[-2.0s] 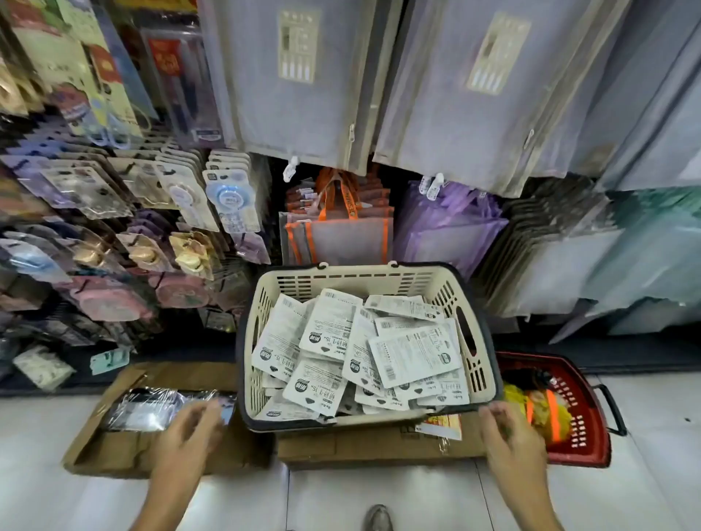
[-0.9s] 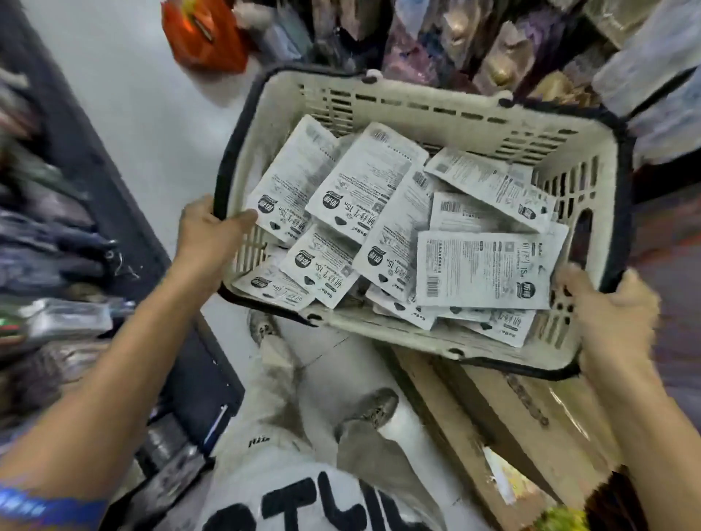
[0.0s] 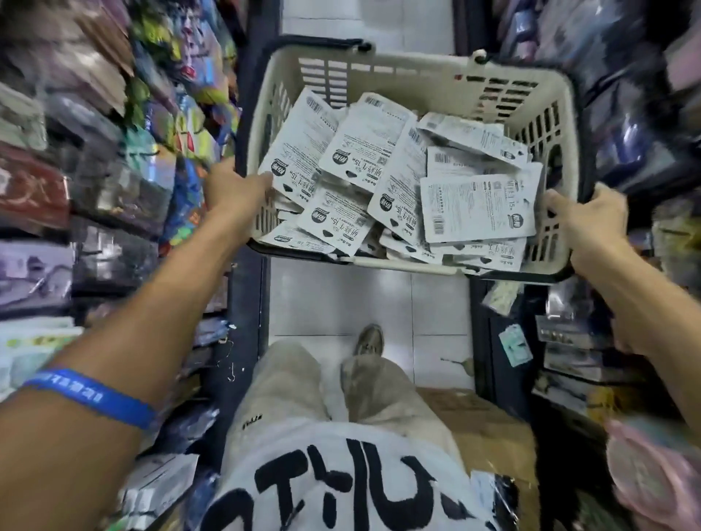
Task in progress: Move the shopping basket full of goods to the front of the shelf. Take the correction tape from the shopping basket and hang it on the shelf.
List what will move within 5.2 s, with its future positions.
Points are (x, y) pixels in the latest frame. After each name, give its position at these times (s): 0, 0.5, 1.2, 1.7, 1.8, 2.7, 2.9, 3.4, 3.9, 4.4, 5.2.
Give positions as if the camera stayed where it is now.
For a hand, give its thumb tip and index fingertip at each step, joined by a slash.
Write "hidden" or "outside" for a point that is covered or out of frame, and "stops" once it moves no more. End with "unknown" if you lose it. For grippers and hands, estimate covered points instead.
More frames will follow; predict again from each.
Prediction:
beige shopping basket: (416, 161) outside outside outside outside outside outside outside outside outside outside
left hand: (270, 174)/(266, 163) outside outside outside outside outside outside outside outside outside outside
right hand: (547, 188)/(553, 187) outside outside outside outside outside outside outside outside outside outside

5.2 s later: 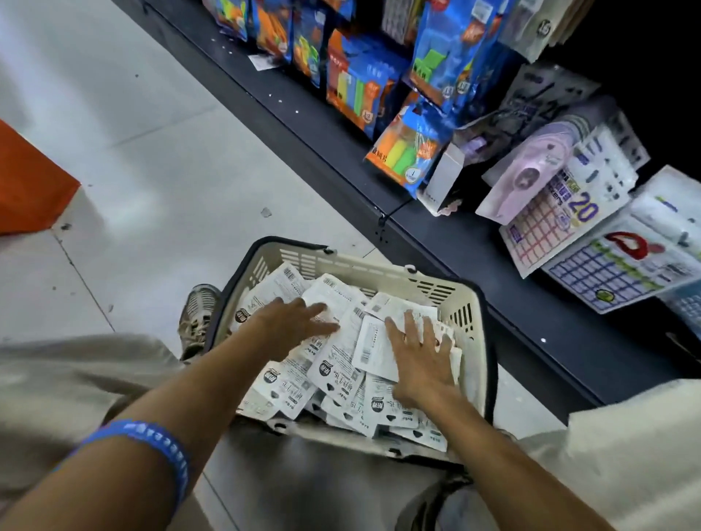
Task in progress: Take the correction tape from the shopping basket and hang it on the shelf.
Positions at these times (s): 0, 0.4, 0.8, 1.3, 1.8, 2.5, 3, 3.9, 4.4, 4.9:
white correction tape pack: (394, 350) (396, 313) (412, 321) (437, 279) (629, 164) outside outside outside hidden hidden
white correction tape pack: hidden hidden (377, 317) (402, 265) (460, 207) (444, 47) (453, 36) (566, 57) (608, 17) (608, 17)
left hand: (284, 335)/(341, 316) (316, 350)/(367, 327) (343, 351)/(349, 333) (397, 303)/(388, 245) (529, 216)/(538, 166) outside outside outside (320, 326)/(334, 297) (335, 321)/(383, 296)
right hand: (401, 385)/(395, 313) (404, 317)/(400, 304) (450, 344)/(432, 324) (467, 278)/(465, 267) outside outside (654, 6)/outside (599, 45)/(640, 36) (434, 358)/(404, 323) (442, 384)/(430, 326)

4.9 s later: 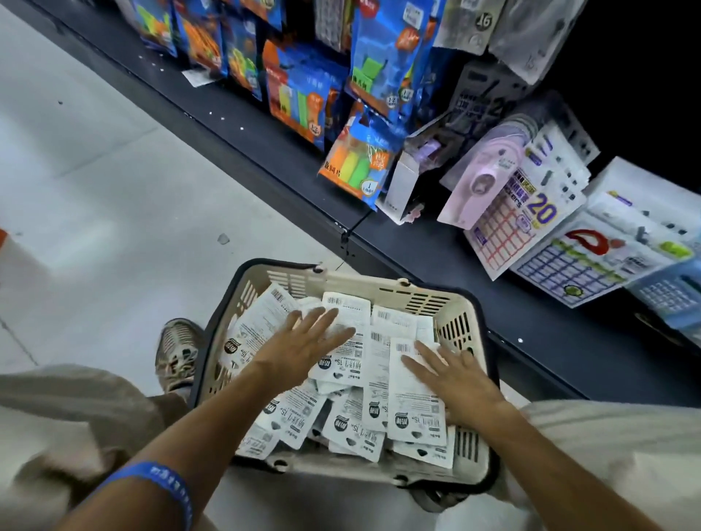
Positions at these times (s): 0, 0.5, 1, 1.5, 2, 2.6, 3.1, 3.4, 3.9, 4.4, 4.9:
white correction tape pack: hidden (400, 359) (422, 301) (473, 189) (514, 35) outside hidden hidden hidden hidden hidden
white correction tape pack: hidden hidden (367, 316) (402, 307) (348, 53) (419, 11) outside outside outside outside hidden
white correction tape pack: hidden hidden hidden (422, 194) outside outside (425, 14) (414, 21) (406, 48) outside outside
white correction tape pack: hidden hidden hidden hidden hidden hidden hidden hidden hidden (386, 134) (376, 78)
left hand: (306, 356)/(352, 323) (351, 357)/(379, 347) (368, 294)/(369, 278) (438, 257)/(438, 250) outside outside outside outside outside (430, 34)/outside outside
right hand: (424, 405)/(405, 345) (413, 413)/(404, 337) (429, 294)/(422, 294) (445, 217)/(443, 216) outside/(557, 20) outside outside outside outside (516, 10)/(515, 21) (551, 39)/(581, 26)

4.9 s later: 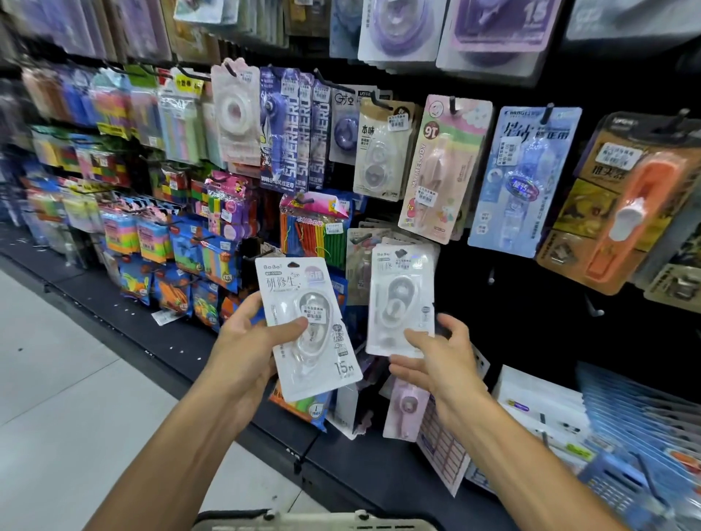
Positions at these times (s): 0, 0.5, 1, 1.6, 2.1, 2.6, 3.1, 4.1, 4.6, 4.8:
white correction tape pack: (309, 326) (383, 302) (402, 301) (398, 293) (410, 279) stops
left hand: (304, 323)/(294, 291) (332, 312)/(323, 286) (319, 312)/(320, 305) (310, 315)/(315, 312) (307, 472)/(309, 455) outside outside outside outside outside
right hand: (406, 330)/(424, 317) (382, 322)/(402, 291) (428, 318)/(421, 313) (402, 333)/(407, 301) (392, 403)/(393, 376) outside outside outside outside outside

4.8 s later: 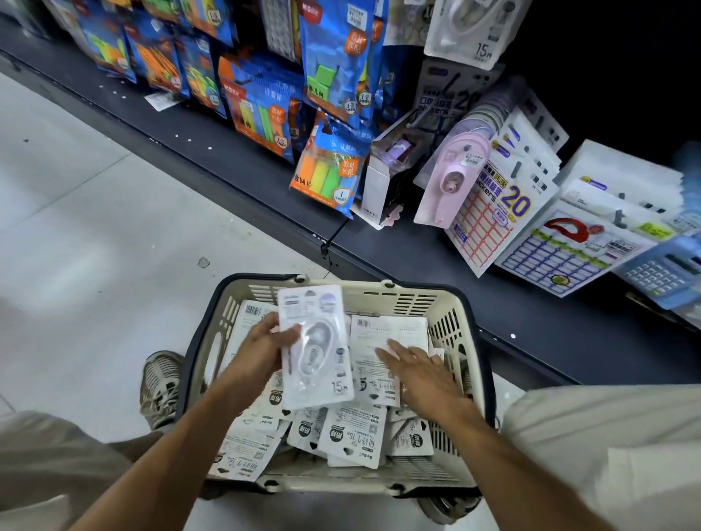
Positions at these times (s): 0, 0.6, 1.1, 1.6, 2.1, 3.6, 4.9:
white correction tape pack: hidden hidden hidden (324, 349) (351, 279) (420, 131) outside
white correction tape pack: hidden (344, 336) (321, 347) (263, 368) (263, 358) (263, 63) (400, 132)
white correction tape pack: hidden hidden hidden hidden hidden (279, 197) (328, 126)
white correction tape pack: (315, 346) (289, 348) (271, 363) hidden hidden hidden (289, 143)
left hand: (297, 334)/(303, 321) (268, 331)/(281, 323) (279, 329)/(284, 340) (277, 345)/(268, 341) (273, 333)/(271, 327) outside/(282, 16) outside
right hand: (413, 390)/(376, 345) (362, 323)/(353, 333) (337, 334)/(326, 344) (357, 371)/(315, 342) (373, 276)/(361, 286) (462, 105)/(480, 144) outside/(441, 14)

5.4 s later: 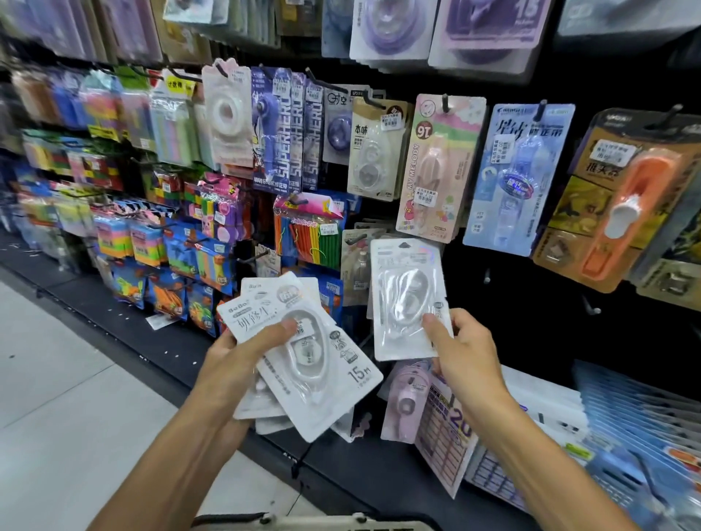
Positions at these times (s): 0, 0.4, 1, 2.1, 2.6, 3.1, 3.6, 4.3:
white correction tape pack: (303, 356) (313, 354) (398, 306) hidden hidden hidden hidden hidden
white correction tape pack: (261, 394) (274, 398) (276, 333) (389, 308) (401, 284) (402, 283) hidden hidden
white correction tape pack: (274, 423) (289, 423) (297, 401) (285, 352) (272, 346) (284, 347) (394, 308) (397, 287)
left hand: (296, 334)/(291, 319) (303, 329)/(300, 316) (287, 321)/(276, 295) (283, 317)/(286, 305) (272, 311)/(274, 298) (284, 313)/(286, 303) (300, 317)/(295, 305) (305, 496)/(307, 470)
right hand: (427, 313)/(423, 325) (400, 338)/(416, 327) (415, 323)/(404, 329) (410, 336)/(411, 347) (414, 315)/(409, 327) (398, 329)/(409, 328) (410, 316)/(411, 321) (370, 486)/(366, 476)

